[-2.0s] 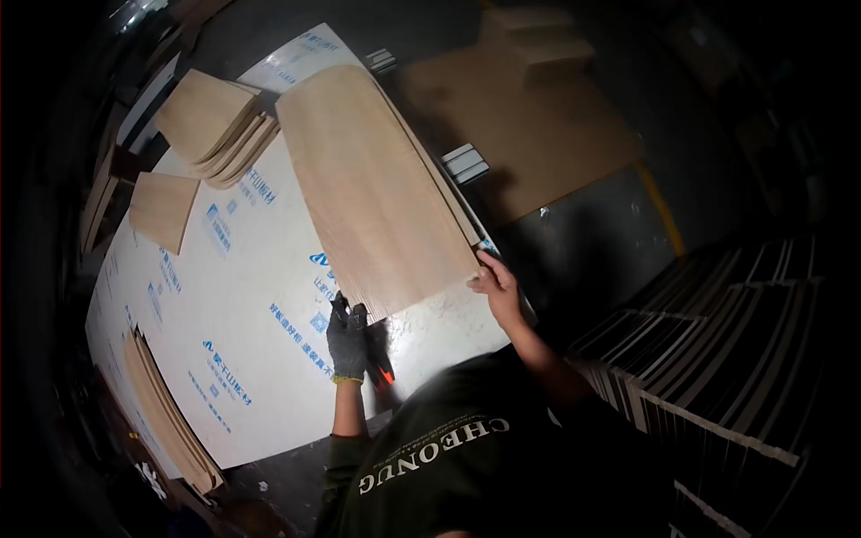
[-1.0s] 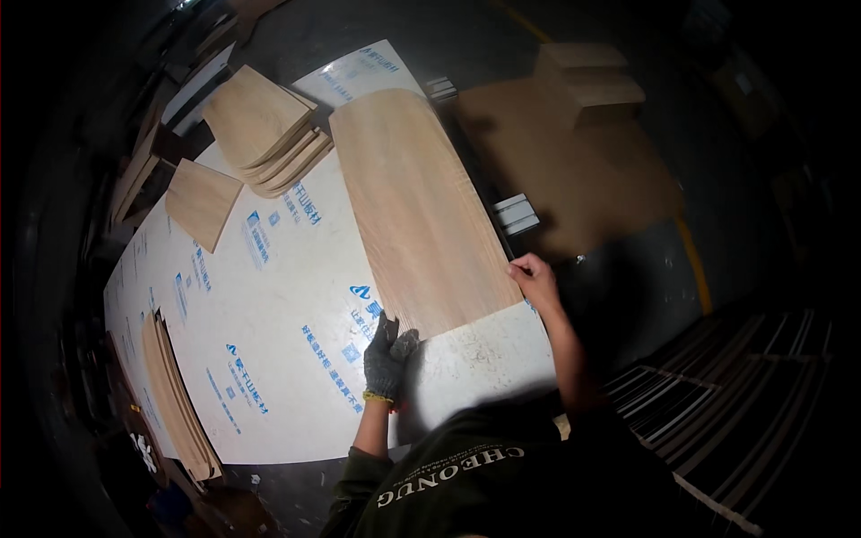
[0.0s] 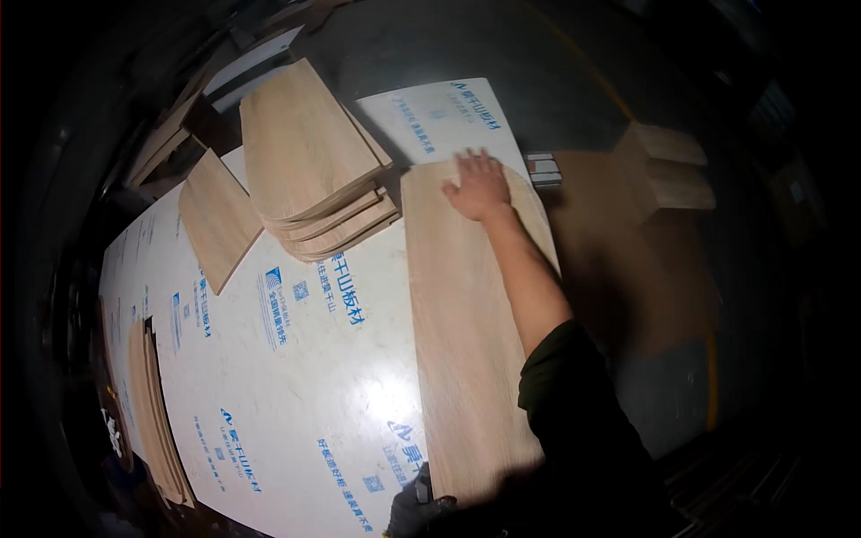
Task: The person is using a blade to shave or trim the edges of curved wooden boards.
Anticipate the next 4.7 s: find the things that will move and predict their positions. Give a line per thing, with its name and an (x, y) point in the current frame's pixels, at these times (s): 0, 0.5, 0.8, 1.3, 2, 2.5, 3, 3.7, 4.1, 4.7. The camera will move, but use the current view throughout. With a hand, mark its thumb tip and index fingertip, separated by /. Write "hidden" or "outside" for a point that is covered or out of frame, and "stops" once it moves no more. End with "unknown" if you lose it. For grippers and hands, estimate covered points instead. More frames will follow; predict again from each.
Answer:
orange and black utility knife: (427, 516) (430, 514) (432, 513) (429, 496) (323, 463) (324, 463) (323, 455) (332, 480) (335, 491) (341, 508)
wooden board with rounded corner: (478, 316) (486, 317) (497, 326) (503, 313) (487, 287) stops
wooden board with rounded corner: (307, 141) (307, 141) (307, 141) (307, 141) (295, 133) (306, 142) (398, 170) (496, 417) (492, 429) (479, 409)
left hand: (449, 499)/(431, 462) (453, 497)/(436, 460) (453, 483)/(443, 451) (449, 463)/(449, 457) (304, 428)/(311, 428) (304, 426)/(312, 427) (303, 418)/(310, 421) (320, 440)/(319, 418) (310, 457)/(315, 444) (322, 473)/(326, 467)
right hand: (446, 183)/(461, 151) (474, 179)/(508, 149) (537, 289)/(567, 254) (579, 408)/(579, 384) (327, 219)/(317, 187) (356, 216)/(349, 212) (469, 238)/(471, 228) (625, 428)/(631, 416) (623, 415)/(653, 396) (587, 375)/(630, 348)

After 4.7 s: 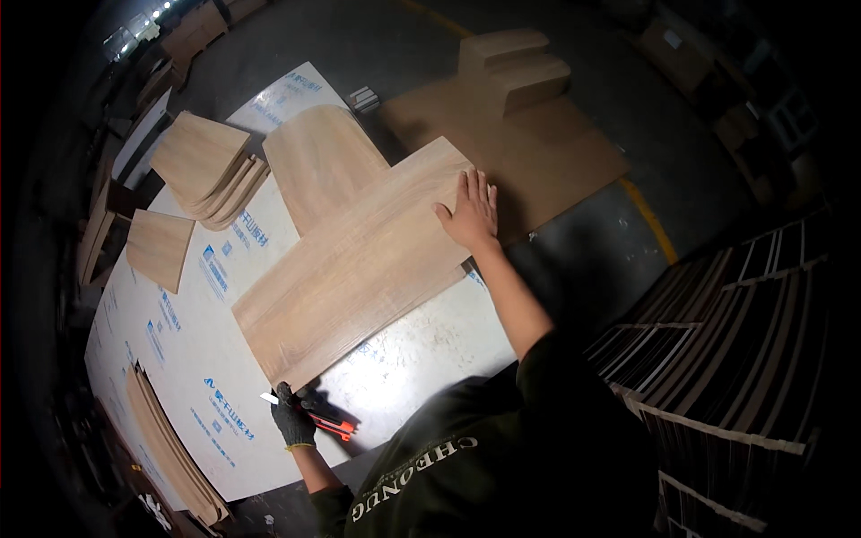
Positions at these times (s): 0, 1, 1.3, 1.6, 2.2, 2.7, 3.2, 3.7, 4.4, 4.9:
orange and black utility knife: (315, 417) (328, 413) (333, 413) (325, 415) (321, 420) (319, 421) (303, 424) (282, 416) (257, 404) (258, 403)
wooden board with rounded corner: (363, 262) (317, 302) (323, 296) (354, 278) (366, 267) (369, 257) (339, 238) (385, 292) stops
left hand: (283, 383)/(288, 381) (282, 398)/(295, 381) (290, 395)/(299, 389) (286, 391)/(295, 392) (280, 397)/(291, 389) (279, 397)/(293, 389) (258, 397)/(269, 396) (268, 389)/(257, 383) (261, 387)/(266, 389) (261, 387)/(267, 389)
right hand: (438, 204)/(465, 171) (339, 408)/(299, 382) (337, 410)/(296, 386) (397, 359)/(388, 308) (482, 224)/(495, 190) (450, 153)/(455, 153) (451, 82)/(454, 94) (515, 188)/(504, 186) (493, 195)/(497, 201) (481, 186)/(488, 193)

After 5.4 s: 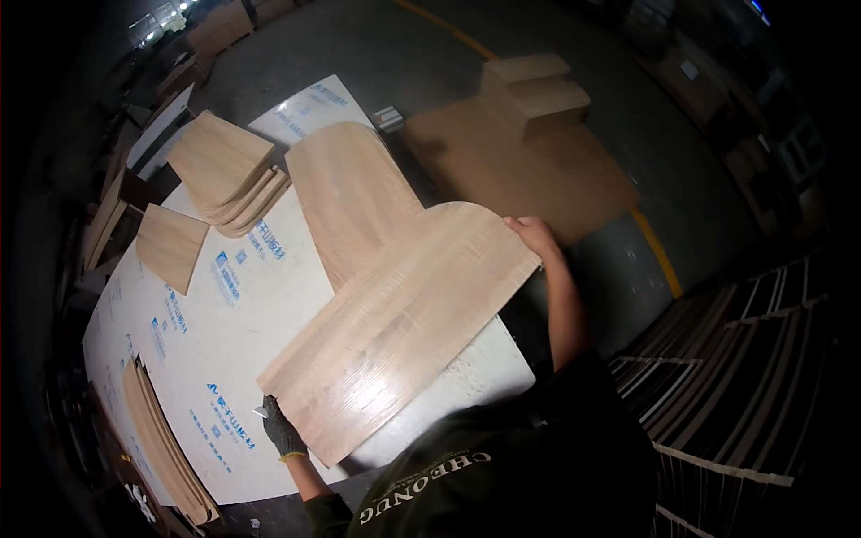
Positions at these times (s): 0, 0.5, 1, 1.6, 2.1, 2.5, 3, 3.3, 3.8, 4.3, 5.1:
orange and black utility knife: (264, 414) (290, 458) (294, 388) (257, 392) (328, 411) (320, 418) (326, 423) (310, 465) (233, 500) (187, 516) outside
wooden board with rounded corner: (404, 323) (371, 335) (343, 263) (340, 322) (251, 188) (220, 162) (210, 161) stops
wooden board with rounded corner: (157, 444) (157, 444) (157, 444) (157, 444) (157, 444) (157, 444) (157, 444) (157, 444) (157, 444) (165, 450) (255, 438)
left hand: (270, 399)/(274, 396) (255, 395)/(262, 386) (235, 354)/(254, 341) (222, 356)/(232, 354) (298, 381)/(301, 380) (296, 384)/(303, 384) (303, 389)/(306, 388) (273, 443)/(277, 431) (179, 500)/(188, 504) (182, 502)/(185, 503) (341, 520)/(336, 517)
right hand: (505, 219)/(509, 227) (536, 220)/(525, 213) (487, 174)/(494, 187) (503, 319)/(476, 281) (295, 224)/(285, 213) (250, 185)/(257, 196) (266, 309)/(263, 295) (329, 286)/(327, 274) (216, 471)/(215, 456) (184, 462)/(189, 452) (303, 434)/(289, 407)

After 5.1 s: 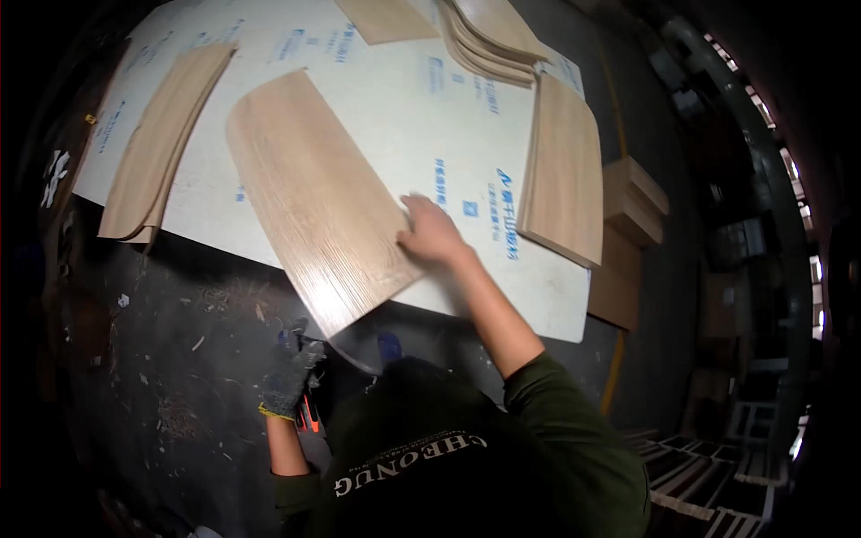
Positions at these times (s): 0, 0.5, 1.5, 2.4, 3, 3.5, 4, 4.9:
orange and black utility knife: (304, 390) (347, 439) (297, 406) (360, 359) (344, 359) (347, 357) (320, 427) (342, 391)
wooden board with rounded corner: (320, 195) (331, 200) (357, 214) (401, 251) (401, 251) (401, 251) (401, 251) (312, 233)
left hand: (310, 354)/(299, 349) (339, 416)/(334, 397) (290, 377)/(291, 371) (356, 376)/(357, 353) (340, 380)/(331, 364) (344, 373)/(334, 360) (329, 408)/(326, 408) (347, 390)/(328, 378)
right hand: (397, 231)/(406, 199) (344, 344)/(343, 287) (349, 336)/(331, 316) (383, 358)/(390, 357) (379, 353)/(381, 352) (380, 348)/(382, 347) (389, 356)/(388, 353) (338, 316)/(317, 334)

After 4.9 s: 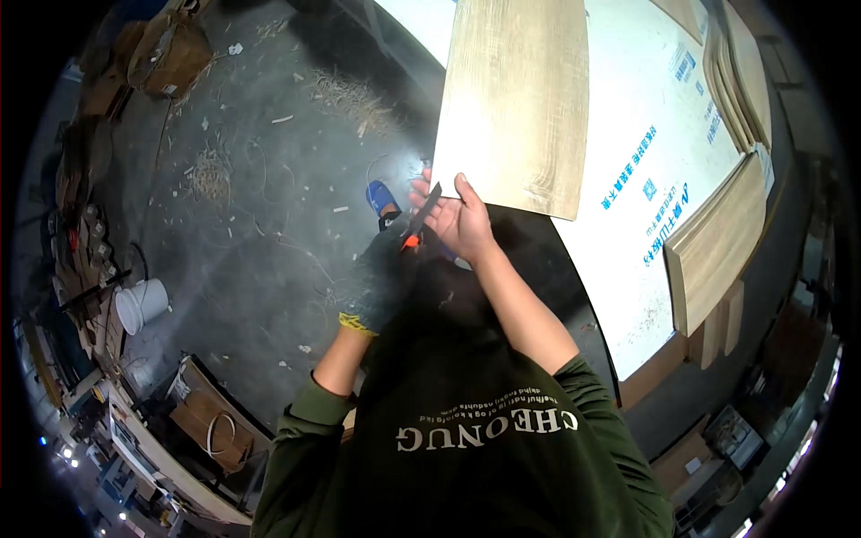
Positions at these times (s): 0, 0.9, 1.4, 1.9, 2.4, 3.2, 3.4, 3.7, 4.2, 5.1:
orange and black utility knife: (409, 242) (400, 232) (397, 228) (395, 198) (398, 146) (362, 145) (382, 265) (394, 247) (403, 254) (394, 243)
wooden board with rounded corner: (518, 74) (517, 81) (518, 86) (517, 86) (518, 83) (531, 105) (533, 111) (532, 112) (500, 107) (495, 119)
left hand: (416, 246)/(405, 219) (397, 241)/(395, 212) (391, 239)/(392, 210) (392, 203)/(392, 177) (393, 155)/(396, 126) (378, 156)/(371, 141) (382, 262)/(376, 244) (400, 252)/(391, 232) (406, 261)/(400, 229) (393, 250)/(393, 218)
right hand: (464, 172)/(425, 172) (455, 171)/(429, 169) (454, 175)/(426, 172) (451, 178)/(425, 176) (446, 180)/(422, 176) (475, 262)/(476, 258) (464, 263)/(465, 265) (459, 217)/(438, 218) (440, 202)/(415, 200) (441, 200)/(419, 192)

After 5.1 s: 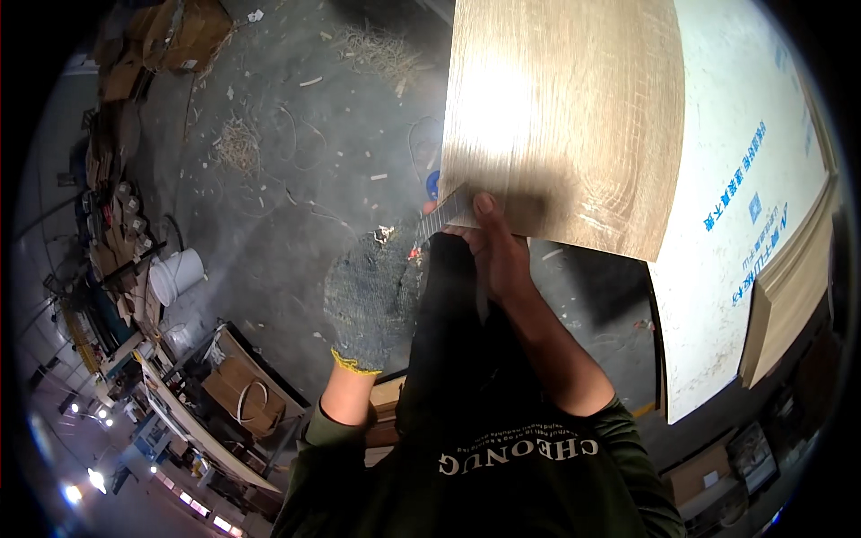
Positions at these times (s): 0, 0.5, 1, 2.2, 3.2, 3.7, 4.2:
orange and black utility knife: (413, 253) (410, 264) (402, 225) (410, 232) (412, 201) (413, 186) (413, 169)
left hand: (412, 260)/(410, 218) (408, 266)/(404, 228) (404, 236)/(404, 198) (405, 238)/(408, 198) (409, 212)/(412, 169) (405, 198)/(411, 152) (406, 184)/(414, 141)
right hand: (479, 195)/(449, 179) (479, 194)/(450, 179) (475, 196)/(446, 187) (470, 202)/(434, 199) (472, 201)/(442, 193) stops

